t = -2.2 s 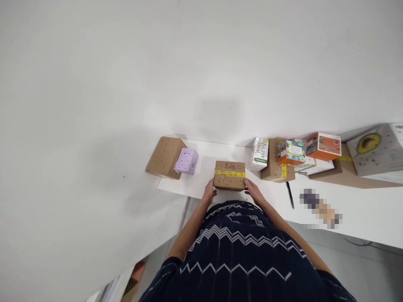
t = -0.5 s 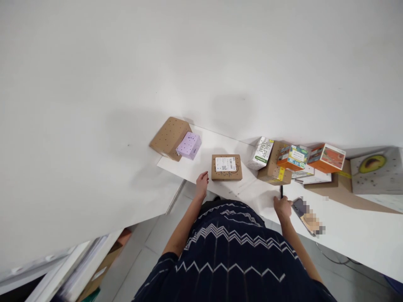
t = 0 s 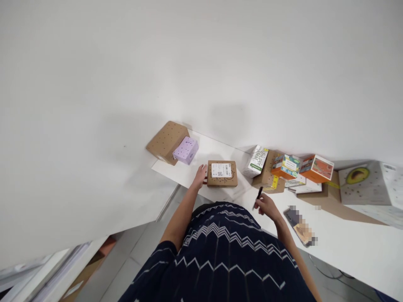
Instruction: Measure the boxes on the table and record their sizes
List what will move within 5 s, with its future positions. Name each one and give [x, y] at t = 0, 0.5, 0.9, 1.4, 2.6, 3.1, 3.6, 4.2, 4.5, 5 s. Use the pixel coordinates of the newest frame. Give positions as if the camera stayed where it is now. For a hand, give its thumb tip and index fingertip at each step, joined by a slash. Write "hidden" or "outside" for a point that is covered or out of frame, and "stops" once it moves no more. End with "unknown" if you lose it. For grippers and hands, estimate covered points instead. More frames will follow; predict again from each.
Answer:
small cardboard box with yellow tape: [222, 174] [225, 171] [227, 170] [227, 169] [227, 170] [227, 170] [227, 170] [228, 169] [227, 169] [222, 163]
black pen: [258, 197] [248, 172] [250, 174] [243, 170] [248, 185] [247, 189] stops
smartphone with picture case: [300, 226] [300, 226] [300, 226] [300, 226] [300, 226] [300, 226] [298, 223] [270, 214] [249, 183] [232, 173]
left hand: [207, 164]/[204, 164] [211, 168]/[211, 164] [217, 178]/[216, 171] [218, 176]/[219, 169] stops
right hand: [256, 201]/[256, 200] [243, 169]/[240, 167] [250, 170]/[246, 167] [234, 166]/[233, 165] [247, 189]/[247, 191] [281, 207]/[291, 206] [286, 221]/[299, 215] [269, 215]/[268, 210] [259, 184]/[245, 183] [240, 173]/[226, 174]

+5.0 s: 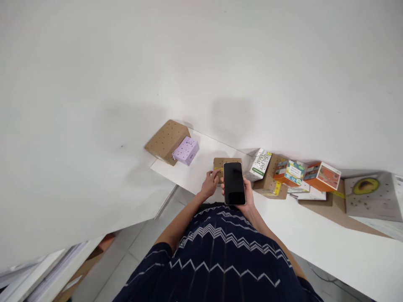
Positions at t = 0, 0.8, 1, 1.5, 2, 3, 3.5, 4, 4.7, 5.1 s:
small cardboard box with yellow tape: [222, 165] [227, 171] [228, 166] [239, 156] stops
small purple dotted box: [186, 150] [186, 150] [186, 150] [186, 150] [189, 146] [221, 182] [225, 180] [224, 188] [226, 187] [227, 190]
black pen: [248, 193] [248, 193] [248, 193] [248, 193] [248, 193] [239, 183] [244, 186] [245, 197] [247, 199] [247, 201]
smartphone with picture case: [234, 184] [248, 183] [264, 208] [267, 209] stops
left hand: [217, 177]/[219, 170] [223, 186]/[219, 169] [222, 181]/[219, 165] [241, 173]/[236, 159] [196, 153]/[187, 145] unknown
right hand: [242, 178]/[227, 178] [252, 188]/[242, 184] [261, 208]/[260, 204] [260, 213]/[268, 207] [253, 203]/[256, 200] [234, 184]/[234, 185] [236, 189]/[236, 185] [239, 195]/[236, 192] [240, 194]/[239, 194] [241, 198]/[239, 194]

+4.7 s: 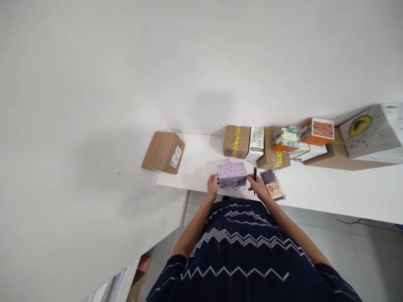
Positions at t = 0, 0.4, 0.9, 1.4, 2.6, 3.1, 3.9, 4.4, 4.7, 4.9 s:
small purple dotted box: [232, 174] [234, 178] [235, 174] [235, 173] [230, 167] stops
black pen: [255, 179] [256, 180] [269, 173] [264, 170] [246, 174] [244, 175] [250, 173] [246, 175] stops
smartphone with picture case: [273, 185] [273, 185] [273, 185] [273, 185] [273, 185] [273, 185] [273, 185] [268, 183] [265, 189] [260, 190]
left hand: [218, 173]/[218, 177] [221, 175]/[220, 173] [232, 182]/[219, 168] [234, 183]/[219, 164] [227, 182]/[232, 175] stops
right hand: [247, 176]/[247, 176] [249, 180]/[246, 177] [262, 168]/[257, 169] [259, 163]/[253, 163] [236, 173]/[235, 173] [235, 174]/[234, 175] [248, 180]/[249, 181] [262, 183]/[272, 175] [263, 185]/[269, 178] [262, 181]/[263, 178]

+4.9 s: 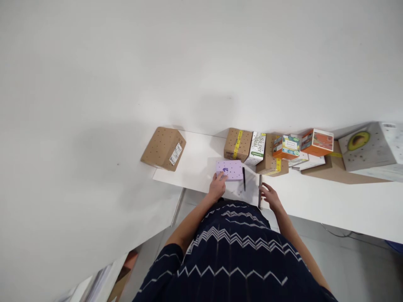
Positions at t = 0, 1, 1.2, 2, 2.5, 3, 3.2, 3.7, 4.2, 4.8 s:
small purple dotted box: [230, 170] [223, 167] [223, 167] [223, 167] [232, 170] [214, 170] [209, 157] [218, 142] stops
long cardboard box with BOPP print: [164, 148] [164, 148] [164, 148] [164, 148] [164, 148] [164, 148] [164, 148] [164, 148] [174, 153] [223, 175]
smartphone with picture case: [260, 191] [234, 194] [233, 192] [237, 187] [260, 191] [260, 187] [260, 186] [260, 186] [264, 193] [264, 193]
left hand: [223, 183]/[227, 177] [225, 184]/[229, 176] [224, 184]/[229, 176] [224, 183]/[229, 176] [224, 183]/[227, 164] [211, 177]/[206, 167] [205, 159]/[206, 159] [200, 145]/[197, 139] [179, 161]/[166, 150] [217, 192]/[222, 173]
right hand: [259, 186]/[260, 183] [246, 179]/[230, 180] [246, 179]/[230, 179] [245, 178]/[230, 179] [258, 194]/[263, 185] [258, 191]/[263, 184] [256, 189]/[259, 183] [255, 191]/[255, 186] [244, 187]/[243, 184] [246, 181]/[245, 178]

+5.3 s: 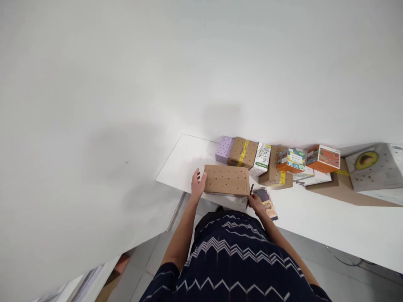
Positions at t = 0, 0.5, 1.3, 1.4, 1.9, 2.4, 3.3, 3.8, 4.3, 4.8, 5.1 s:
black pen: [251, 193] [258, 183] [253, 187] [253, 187] [254, 189] [259, 190] [285, 182] [242, 180] stops
left hand: [205, 173]/[199, 169] [209, 176]/[208, 169] [206, 177]/[205, 175] [209, 178]/[209, 176] [204, 186]/[202, 177] [201, 185]/[205, 182] [219, 184]/[217, 175] [237, 191]/[238, 182] [233, 192]/[235, 193] stops
right hand: [249, 196]/[248, 199] [255, 183]/[251, 187] [246, 190]/[248, 186] [246, 191]/[248, 185] [247, 191]/[247, 188] [256, 187]/[253, 189] [282, 174]/[275, 174] [233, 174]/[232, 173] [230, 175]/[229, 177] stops

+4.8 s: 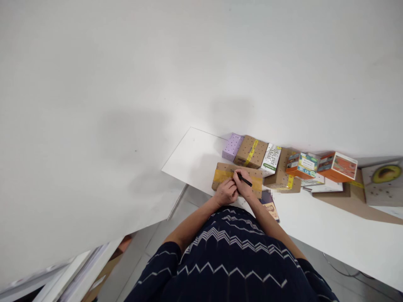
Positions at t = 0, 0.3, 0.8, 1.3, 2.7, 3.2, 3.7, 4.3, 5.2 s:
long cardboard box with BOPP print: [237, 180] [237, 179] [234, 177] [234, 176] hidden hidden hidden [198, 161] [185, 133]
black pen: [244, 180] [247, 180] [276, 200] [251, 199] hidden hidden hidden [252, 192] [252, 192]
smartphone with picture case: [269, 206] [269, 206] [269, 206] [269, 206] [238, 194] [239, 192] [241, 191] [272, 207] [271, 201]
right hand: [235, 173]/[234, 174] [237, 172]/[235, 174] [270, 191]/[269, 185] [256, 194]/[252, 188] [245, 184]/[231, 182] [245, 183]/[230, 181] [249, 182]/[234, 180] [268, 206]/[275, 202] [264, 203]/[274, 200]

